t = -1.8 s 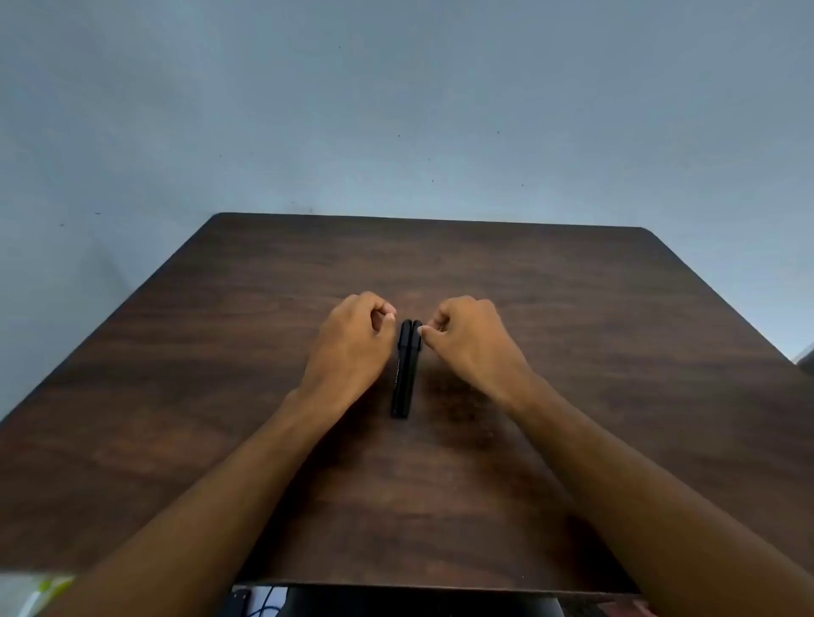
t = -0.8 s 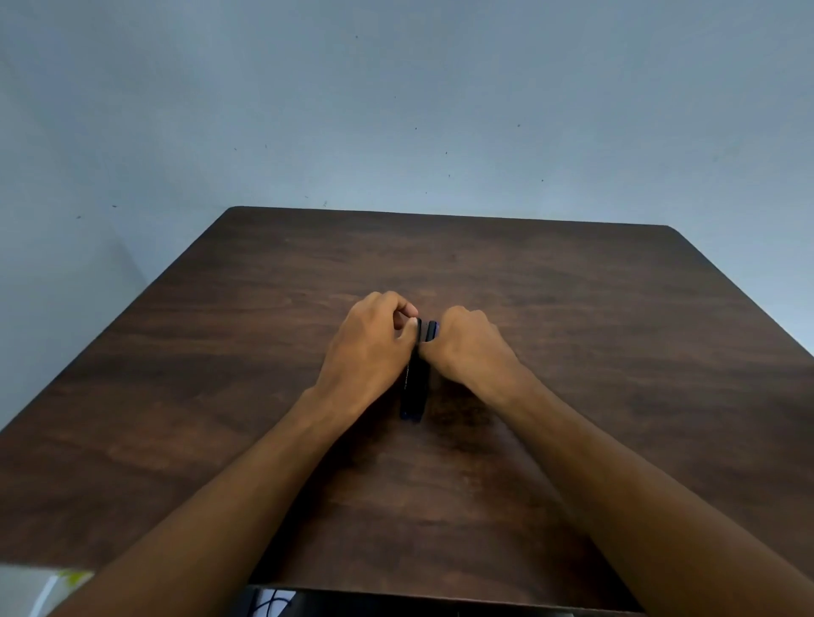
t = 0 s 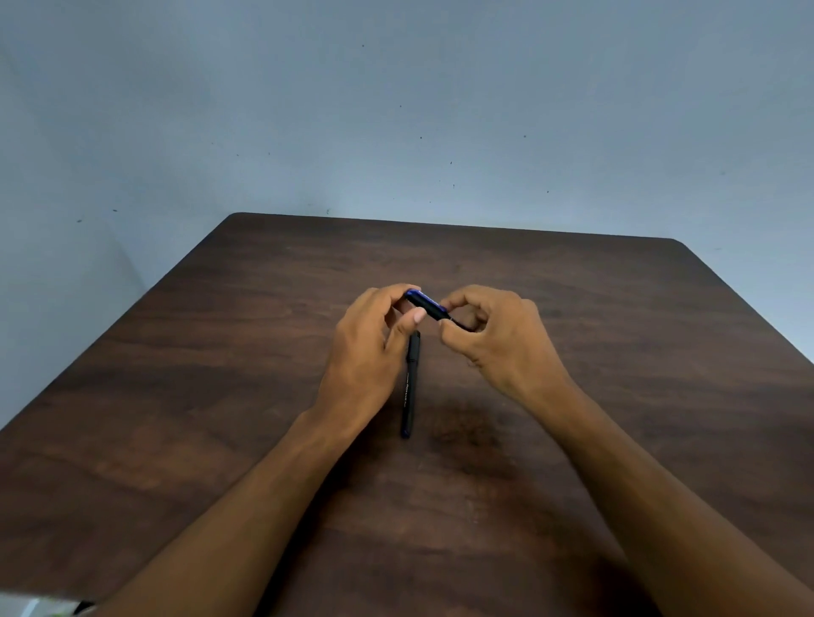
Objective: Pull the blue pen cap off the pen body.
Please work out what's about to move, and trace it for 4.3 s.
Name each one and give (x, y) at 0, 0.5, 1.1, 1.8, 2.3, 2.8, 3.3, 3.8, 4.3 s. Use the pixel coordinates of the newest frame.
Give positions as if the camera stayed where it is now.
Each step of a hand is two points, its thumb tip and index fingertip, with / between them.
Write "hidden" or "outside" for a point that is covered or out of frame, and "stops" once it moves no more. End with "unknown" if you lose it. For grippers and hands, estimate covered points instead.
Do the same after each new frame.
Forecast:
black pen cap with blue clip: (425, 303) (415, 302) (408, 305) (404, 303) (406, 305) (405, 306) (405, 306) (403, 313) (369, 334)
left hand: (419, 307)/(416, 290) (419, 299)/(413, 298) (411, 301)/(414, 294) (409, 304)/(407, 293) (411, 305)/(410, 297) (410, 305)/(408, 297) (408, 306)/(410, 291) (412, 315)/(407, 298) (374, 334)/(376, 315)
right hand: (442, 322)/(437, 315) (426, 313)/(425, 316) (422, 313)/(414, 309) (416, 313)/(411, 301) (417, 316)/(411, 301) (414, 317)/(409, 298) (413, 315)/(411, 293) (439, 321)/(427, 307) (451, 318)/(435, 294)

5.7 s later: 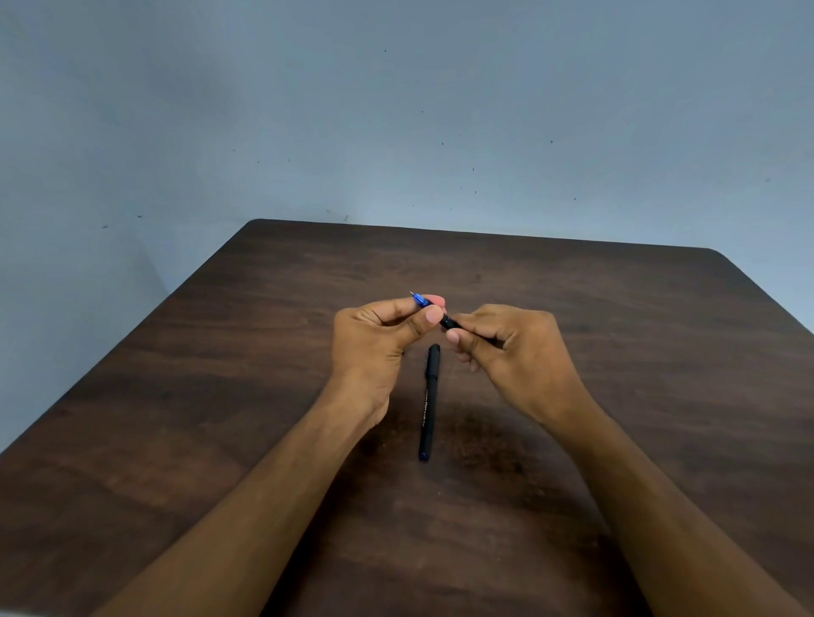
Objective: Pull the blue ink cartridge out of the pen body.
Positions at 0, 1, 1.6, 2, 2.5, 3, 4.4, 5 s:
right hand: (450, 332)/(443, 333) (443, 319)/(439, 334) (445, 319)/(440, 329) (442, 330)/(445, 314) stops

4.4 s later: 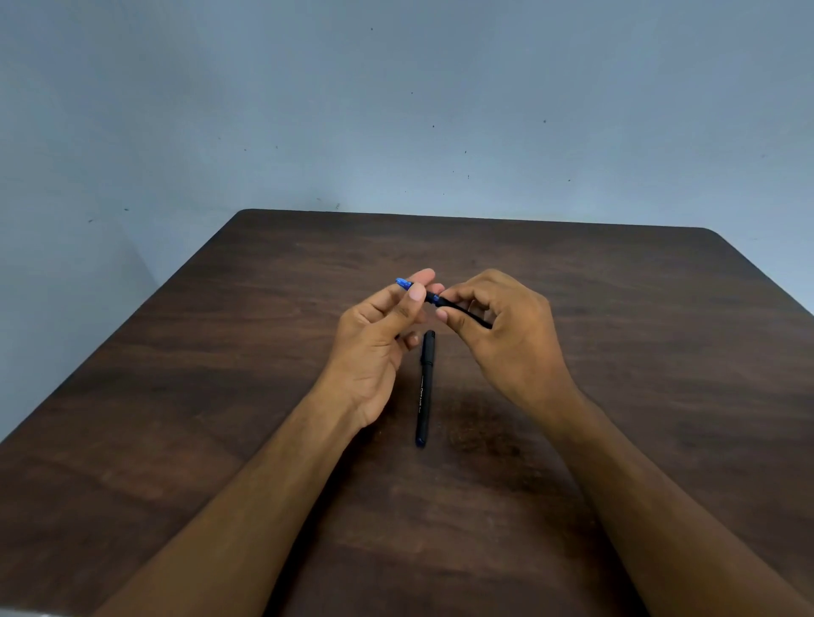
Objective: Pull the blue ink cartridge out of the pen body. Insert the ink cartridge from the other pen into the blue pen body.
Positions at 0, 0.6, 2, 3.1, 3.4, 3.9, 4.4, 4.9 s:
black pen barrel: (473, 317) (469, 317) (466, 322) (465, 322) (464, 316) (444, 325) (421, 348) (425, 347)
black pen grip section with blue tip: (417, 291) (413, 293) (376, 345) (371, 353) stops
blue ink cartridge: hidden hidden (406, 310) (379, 288) (358, 309) (298, 380) (312, 368) (310, 408)
left hand: (423, 293)/(432, 283) (415, 298)/(421, 294) (396, 357)/(374, 339) (363, 273)/(368, 269) (355, 278)/(355, 283) (334, 330)/(318, 343) (346, 361)/(314, 367) (350, 357)/(311, 364)
right hand: (439, 311)/(441, 294) (438, 315)/(439, 299) (435, 323)/(436, 308) (433, 324)/(437, 310) (436, 317)/(439, 301) (417, 327)/(421, 307) (397, 349)/(392, 321) (401, 346)/(396, 319)

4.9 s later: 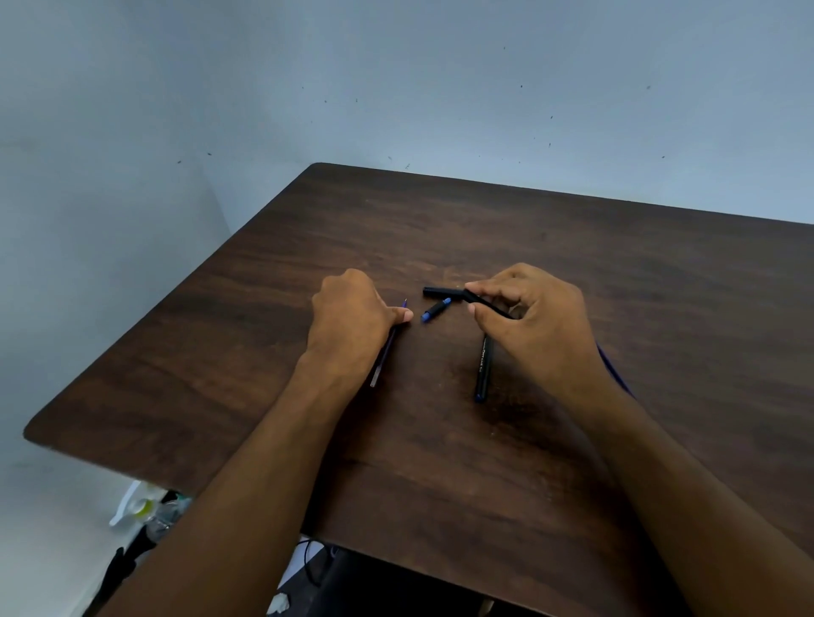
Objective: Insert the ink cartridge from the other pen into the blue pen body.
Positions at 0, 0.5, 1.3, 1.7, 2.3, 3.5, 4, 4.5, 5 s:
black pen barrel: (495, 308) (501, 299) (548, 297) (543, 301) (525, 310) (514, 308) (516, 303) (507, 297) (502, 297)
blue ink cartridge: (388, 346) (426, 325) stops
blue ink cartridge: hidden hidden (621, 376) (621, 376) (609, 372) (623, 265) (613, 269) (565, 280) (564, 278)
left hand: (414, 312)/(376, 314) (437, 295)/(409, 303) (554, 293)/(538, 271) (545, 311)/(547, 284) (533, 318)/(543, 291) (527, 316)/(534, 291) (528, 310)/(535, 286) (516, 302)/(523, 281) (511, 299)/(518, 279)
right hand: (471, 304)/(469, 277) (485, 297)/(479, 272) (553, 273)/(557, 258) (575, 288)/(574, 292) (579, 352)/(614, 359) (632, 259)/(625, 266) (626, 260)/(614, 267) (562, 279)/(556, 292) (576, 269)/(568, 279)

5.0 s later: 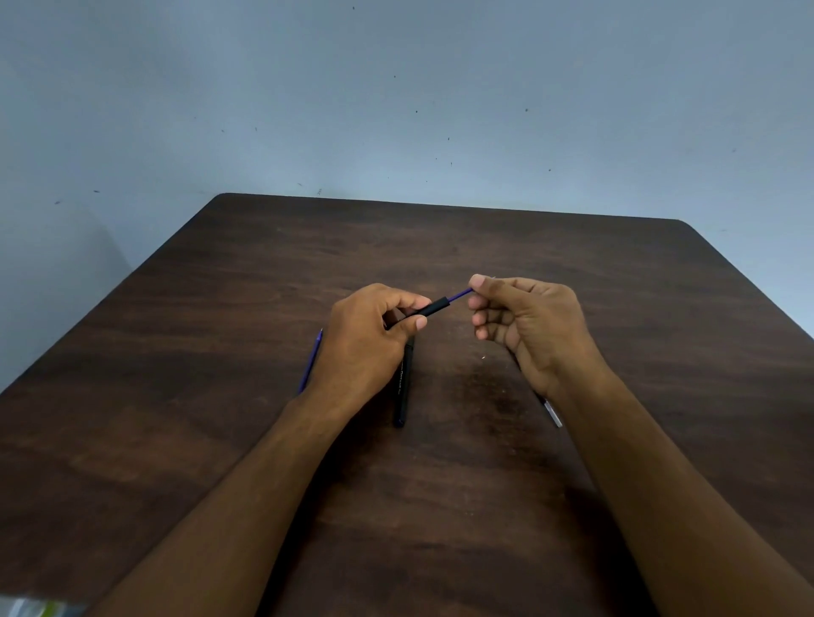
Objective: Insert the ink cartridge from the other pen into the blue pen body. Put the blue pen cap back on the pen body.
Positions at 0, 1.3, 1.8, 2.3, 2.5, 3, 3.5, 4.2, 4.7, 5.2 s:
black pen barrel: (412, 317) (328, 295) (322, 299) (325, 301) (335, 301) (348, 307) (353, 308) (370, 309) stops
black pen grip section with blue tip: hidden (352, 337) (351, 340) (411, 299) (450, 279) (447, 292) (440, 296) (433, 304) stops
blue ink cartridge: (462, 294) (367, 267) (361, 272) (374, 283) (388, 286) (402, 298) (400, 302) hidden hidden hidden
left hand: (421, 318)/(426, 298) (337, 295)/(335, 276) (330, 300)/(331, 281) (333, 301)/(336, 281) (343, 302)/(347, 279) (356, 307)/(360, 286) (359, 309)/(366, 289) (376, 314)/(386, 293) stops
right hand: (475, 283)/(471, 292) (371, 327)/(360, 313) (353, 337)/(338, 326) (408, 305)/(407, 298) (453, 280)/(450, 275) (444, 294)/(441, 285) (439, 303)/(435, 285) (428, 313)/(424, 295) (427, 308)/(425, 296) (424, 303)/(423, 301)

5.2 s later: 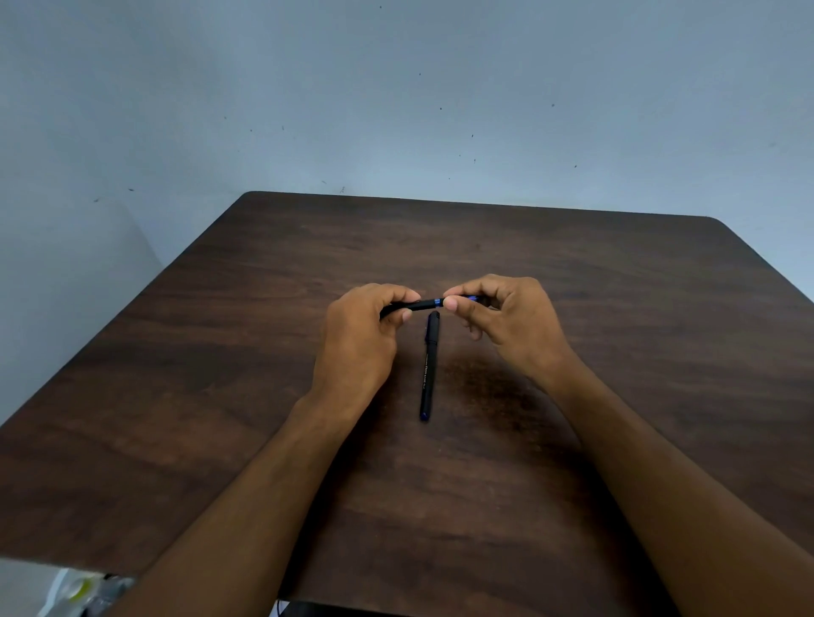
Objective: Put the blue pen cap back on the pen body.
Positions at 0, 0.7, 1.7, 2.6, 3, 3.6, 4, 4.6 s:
black pen grip section with blue tip: (458, 300) (451, 298) (450, 300) (453, 302) (451, 301) (448, 299) (452, 303) (441, 299)
right hand: (449, 299)/(448, 296) (458, 284)/(461, 304) (459, 288)/(462, 306) (445, 306)/(448, 296) (444, 298)/(448, 297) (443, 304)/(448, 288) (443, 304)/(445, 297) (452, 300)/(450, 298)

